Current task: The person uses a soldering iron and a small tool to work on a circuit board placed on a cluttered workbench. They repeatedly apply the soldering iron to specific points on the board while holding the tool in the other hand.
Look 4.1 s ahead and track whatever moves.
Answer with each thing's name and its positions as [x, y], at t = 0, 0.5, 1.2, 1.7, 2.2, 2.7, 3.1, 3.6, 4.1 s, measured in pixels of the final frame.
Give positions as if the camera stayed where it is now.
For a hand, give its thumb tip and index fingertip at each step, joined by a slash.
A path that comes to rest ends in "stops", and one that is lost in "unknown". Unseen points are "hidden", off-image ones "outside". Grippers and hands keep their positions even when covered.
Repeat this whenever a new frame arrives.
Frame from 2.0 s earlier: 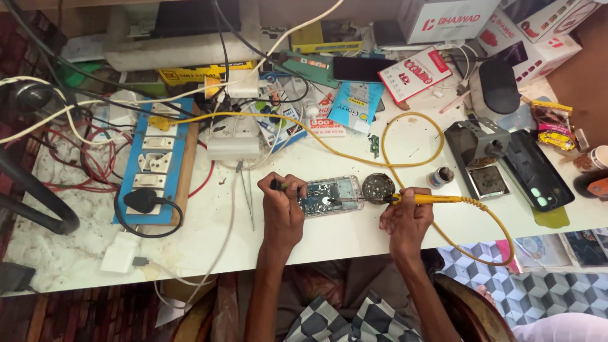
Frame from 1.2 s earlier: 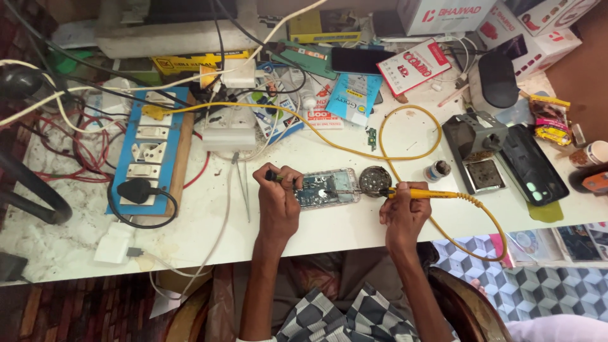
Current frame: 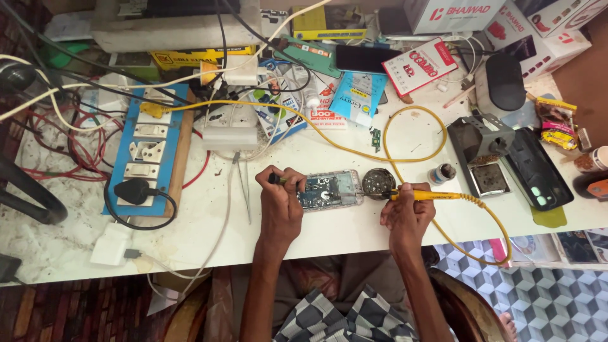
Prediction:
right hand: [407, 184]/[400, 191] [407, 186]/[401, 194] [407, 183]/[400, 189] [408, 186]/[401, 194] [410, 186]/[401, 191] [422, 186]/[413, 193] [419, 186]/[410, 192] stops

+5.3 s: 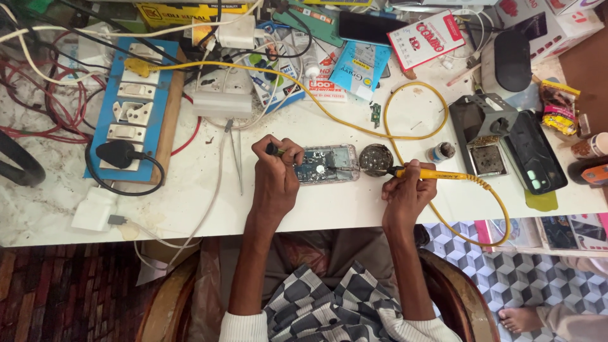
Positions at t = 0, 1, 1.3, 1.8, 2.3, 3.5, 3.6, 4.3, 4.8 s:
small black and green screwdriver: [276, 151] [276, 153] [277, 153] [278, 153] [278, 153] [279, 154] [280, 154] [284, 153] [290, 151]
right hand: [418, 162]/[410, 170] [415, 163]/[409, 173] [418, 161]/[410, 169] [418, 162]/[410, 171] [417, 163]/[409, 171] [411, 161]/[403, 169] [410, 161]/[403, 170] [408, 163]/[403, 169] [429, 170]/[410, 174]

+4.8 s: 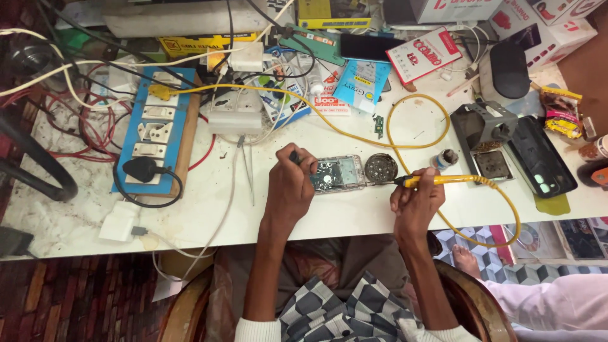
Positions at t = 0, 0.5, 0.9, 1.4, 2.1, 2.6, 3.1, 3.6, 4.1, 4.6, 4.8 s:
yellow soldering iron: [435, 180] [437, 181] [442, 183] [435, 177] [434, 173] [430, 174] [423, 177] [393, 145] [390, 140] [399, 143] [398, 145]
small black and green screwdriver: [297, 159] [295, 151] [300, 143] [297, 156] [285, 151] stops
left hand: [305, 160]/[297, 151] [306, 150]/[299, 146] [313, 141]/[308, 135] [311, 154]/[303, 146] [296, 147]/[292, 144] [298, 149]/[292, 145] [299, 150]/[291, 147] stops
right hand: [434, 171]/[415, 176] [434, 171]/[413, 170] [440, 173]/[417, 178] [430, 167]/[408, 170] [430, 166]/[410, 168] [423, 166]/[405, 167] [413, 165]/[403, 172] [374, 137]/[387, 149] [366, 142]/[376, 125] [376, 142]/[382, 128] [380, 144]/[383, 139]

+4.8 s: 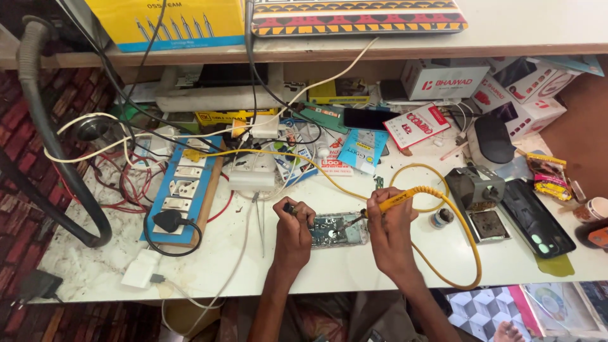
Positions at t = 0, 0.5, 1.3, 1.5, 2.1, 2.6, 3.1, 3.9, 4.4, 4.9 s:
yellow soldering iron: [388, 203] [391, 210] [428, 234] [429, 233] [426, 235] [424, 236] [435, 240] stops
right hand: [371, 203]/[375, 198] [376, 202]/[387, 206] [421, 220]/[407, 226] [420, 220]/[406, 225] [416, 222]/[404, 229] [416, 224]/[405, 232] [428, 227]/[416, 234] [426, 229]/[414, 235] stops

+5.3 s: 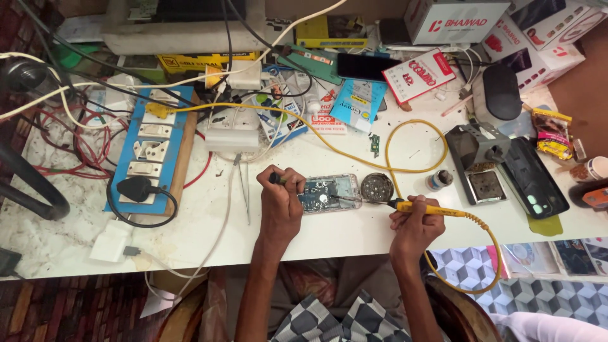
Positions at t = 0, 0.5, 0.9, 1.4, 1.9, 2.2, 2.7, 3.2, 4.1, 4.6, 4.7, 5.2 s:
yellow soldering iron: [428, 209] [430, 210] [426, 209] [429, 207] [419, 201] [412, 202] [420, 201] stops
right hand: [422, 197]/[411, 202] [423, 196]/[410, 203] [420, 196]/[408, 202] [424, 194]/[410, 199] [413, 193]/[398, 194] [412, 197]/[399, 194] [414, 191]/[400, 193] stops

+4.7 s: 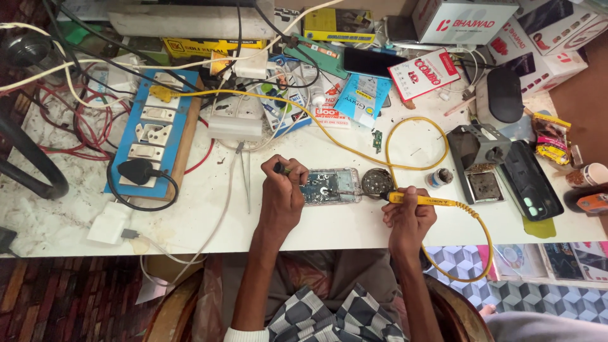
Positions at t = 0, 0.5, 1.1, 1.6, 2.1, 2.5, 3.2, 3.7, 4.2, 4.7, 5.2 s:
right hand: [413, 188]/[400, 193] [414, 189]/[401, 194] [414, 190]/[401, 195] [413, 190]/[400, 195] [413, 190]/[401, 195] [414, 189]/[401, 195] [427, 195]/[410, 203] [424, 195]/[408, 203] stops

